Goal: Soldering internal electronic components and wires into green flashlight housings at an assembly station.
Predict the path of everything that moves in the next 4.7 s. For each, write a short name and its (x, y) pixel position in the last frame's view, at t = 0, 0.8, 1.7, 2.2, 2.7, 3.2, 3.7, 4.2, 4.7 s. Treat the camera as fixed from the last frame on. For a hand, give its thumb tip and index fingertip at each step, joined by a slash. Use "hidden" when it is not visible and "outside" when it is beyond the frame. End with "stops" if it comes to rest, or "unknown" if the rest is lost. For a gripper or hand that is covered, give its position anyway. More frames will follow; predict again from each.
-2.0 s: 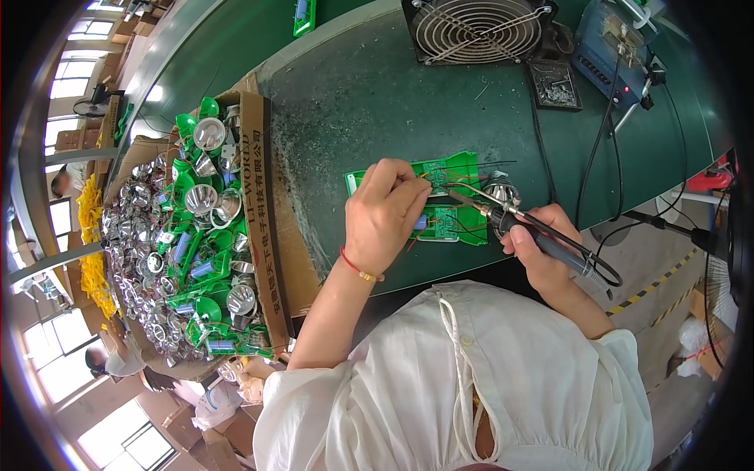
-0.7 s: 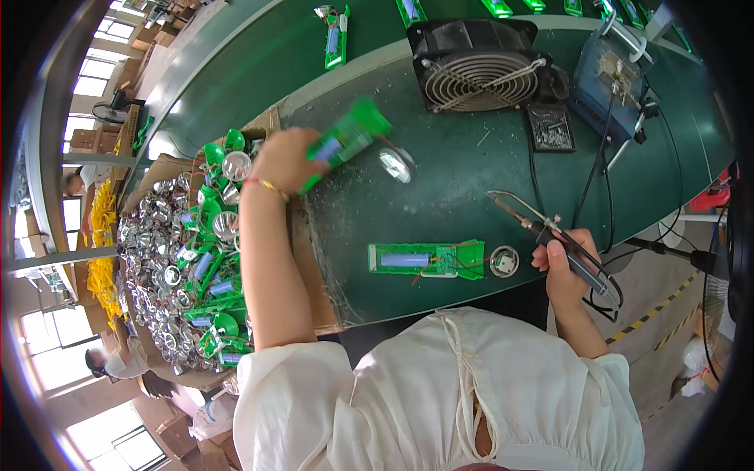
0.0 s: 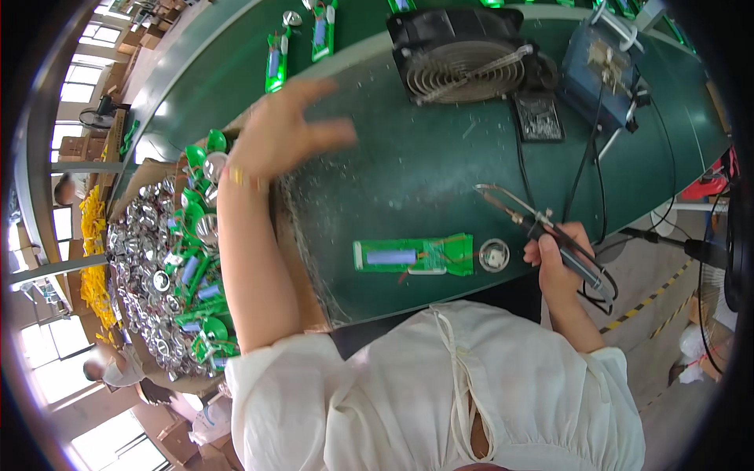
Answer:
soldering iron: (551, 238) (527, 266) (506, 263) (518, 260) (535, 266) (520, 271) (512, 263) stops
green flashlight housing: (413, 256) (412, 220) (405, 223) stops
left hand: (332, 129)/(316, 81) (415, 226)/(415, 218) (408, 227)/(409, 224) (409, 227)/(407, 225) (377, 230)/(374, 217) (391, 253)/(396, 248) (405, 238)/(406, 233) (410, 235)/(410, 232) (413, 236)/(411, 233)
right hand: (542, 233)/(547, 229) (521, 266)/(527, 256) (488, 255)/(496, 248) (511, 255)/(517, 247) (530, 261)/(533, 252) (514, 267)/(520, 258) (506, 262)/(512, 251) (499, 257)/(506, 249) (501, 256)/(509, 249)

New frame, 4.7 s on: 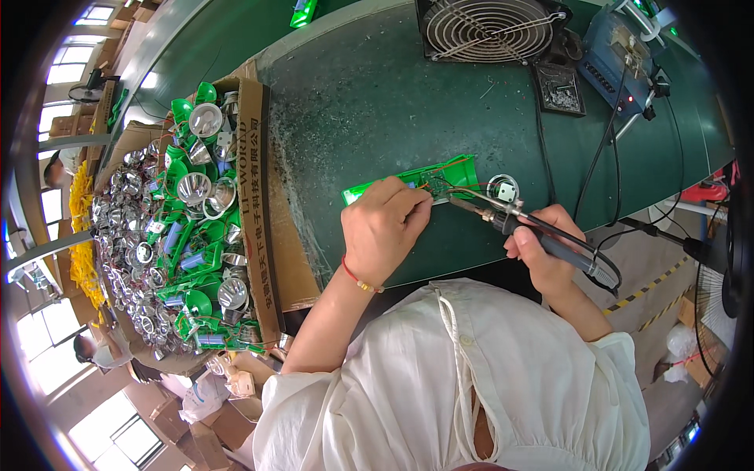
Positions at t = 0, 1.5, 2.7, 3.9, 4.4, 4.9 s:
soldering iron: (527, 235) (566, 178) (590, 202) (521, 228) (512, 214) (512, 212)
green flashlight housing: (416, 184) (265, 0) outside stops
green flashlight housing: hidden hidden (356, 223) (420, 219) stops
left hand: (423, 198)/(421, 195) (288, 12)/(275, 12) (417, 189)/(418, 180) (412, 169)/(410, 162) (402, 166)/(397, 162) (399, 165)/(398, 160)
right hand: (519, 227)/(527, 220) (558, 173)/(563, 167) (582, 192)/(584, 184) (505, 227)/(513, 212) (493, 204)/(501, 198) (495, 200)/(500, 195)

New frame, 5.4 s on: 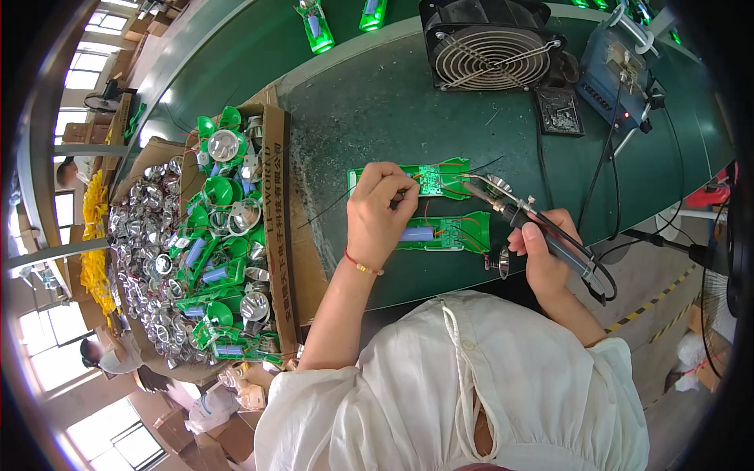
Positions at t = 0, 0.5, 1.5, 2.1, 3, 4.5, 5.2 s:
soldering iron: (536, 231) (546, 234) (517, 231) (530, 227) (557, 206) (530, 265) (524, 272)
green flashlight housing: (415, 180) (415, 180) (415, 180) (415, 180) (287, 20) (303, 66) (303, 66)
left hand: (412, 186)/(410, 181) (373, 221)/(367, 211) (414, 194)/(416, 190) (416, 194)/(415, 188) (305, 46)/(272, 37) (429, 219)/(430, 209) (428, 232)/(430, 228)
right hand: (528, 222)/(533, 216) (537, 228)/(542, 223) (503, 223)/(511, 220) (520, 219)/(526, 214) (552, 198)/(555, 198) (519, 264)/(529, 249) (511, 271)/(521, 262)

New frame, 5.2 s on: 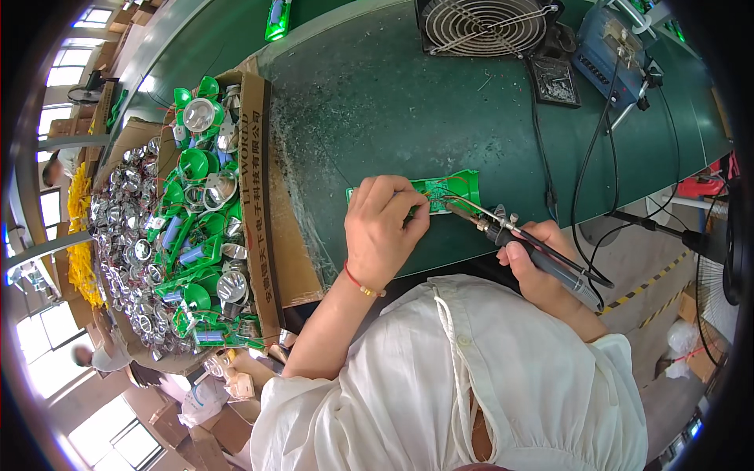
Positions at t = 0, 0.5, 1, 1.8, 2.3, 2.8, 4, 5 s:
soldering iron: (521, 246) (526, 247) (533, 245) (525, 249) (525, 249) (532, 245) (567, 191) (544, 209)
green flashlight housing: (421, 195) (421, 195) (421, 195) (421, 195) (421, 195) (421, 195) outside (284, 1)
left hand: (416, 203)/(418, 199) (417, 202)/(417, 198) (414, 200)/(415, 198) (417, 213)/(421, 207) (416, 213)/(418, 210) (415, 212)/(417, 209) (289, 2)/outside (184, 212)/(193, 152)
right hand: (507, 245)/(517, 236) (515, 246)/(527, 236) (522, 245)/(532, 236) (514, 249)/(523, 240) (511, 245)/(519, 237) (526, 242)/(531, 234) (552, 180)/(556, 180) (526, 198)/(529, 196)

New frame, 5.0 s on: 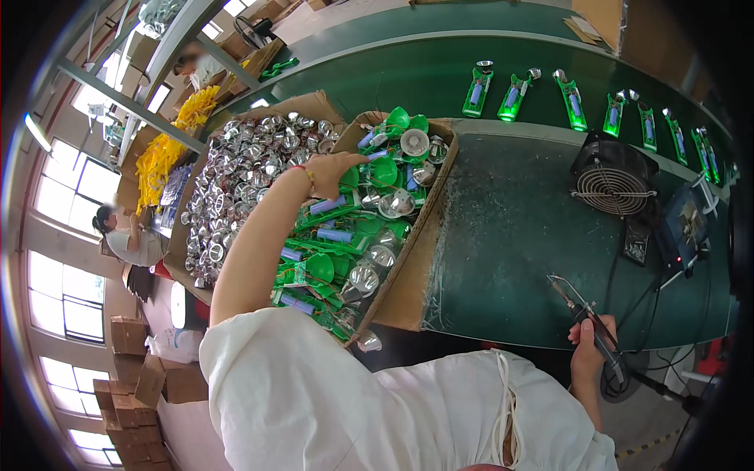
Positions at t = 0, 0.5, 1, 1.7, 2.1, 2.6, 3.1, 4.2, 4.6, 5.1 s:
soldering iron: (595, 330) (596, 335) (616, 333) (625, 341) (618, 337) (614, 331) (603, 333) (583, 319) (582, 315) (593, 317)
green flashlight housing: hidden (351, 163) (491, 155) (544, 247) (539, 246) (525, 263) (526, 261) (532, 259) stops
green flashlight housing: hidden hidden (453, 158) (507, 303) stops
left hand: (331, 195)/(367, 158) (348, 180)/(367, 146) (441, 172)/(460, 134) (525, 328)/(554, 284) (519, 263)/(532, 230) (528, 271)/(542, 262) (535, 270)/(537, 265) (526, 264)/(527, 261) stops
right hand: (587, 317)/(588, 317) (591, 325)/(592, 326) (614, 322)/(615, 322) (625, 335)/(626, 333) (616, 330)/(617, 329) (613, 324)/(612, 321) (599, 325)/(600, 321) (578, 314)/(582, 313) (576, 305)/(579, 306) (588, 308)/(591, 307)

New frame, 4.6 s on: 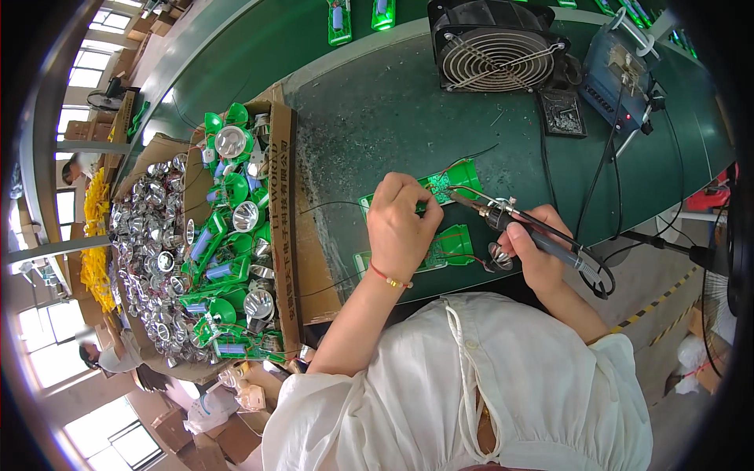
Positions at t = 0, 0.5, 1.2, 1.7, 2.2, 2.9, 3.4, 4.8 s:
soldering iron: (524, 230) (540, 229) (609, 206) (543, 253) (531, 239) (529, 237) (527, 242) (582, 233)
green flashlight housing: (429, 188) (429, 188) (429, 188) (429, 188) (429, 188) (429, 188) (429, 188) (311, 25)
left hand: (425, 197)/(424, 195) (426, 196)/(425, 194) (419, 205)/(417, 200) (407, 198)/(409, 187) (431, 200)/(430, 195) (435, 204)/(435, 199) (436, 207)/(438, 201) (322, 46)/(294, 36)
right hand: (511, 222)/(517, 219) (528, 221)/(532, 216) (600, 191)/(603, 182) (529, 253)/(536, 237) (514, 235)/(522, 228) (512, 233)/(519, 229) (514, 235)/(520, 231) (570, 218)/(577, 218)

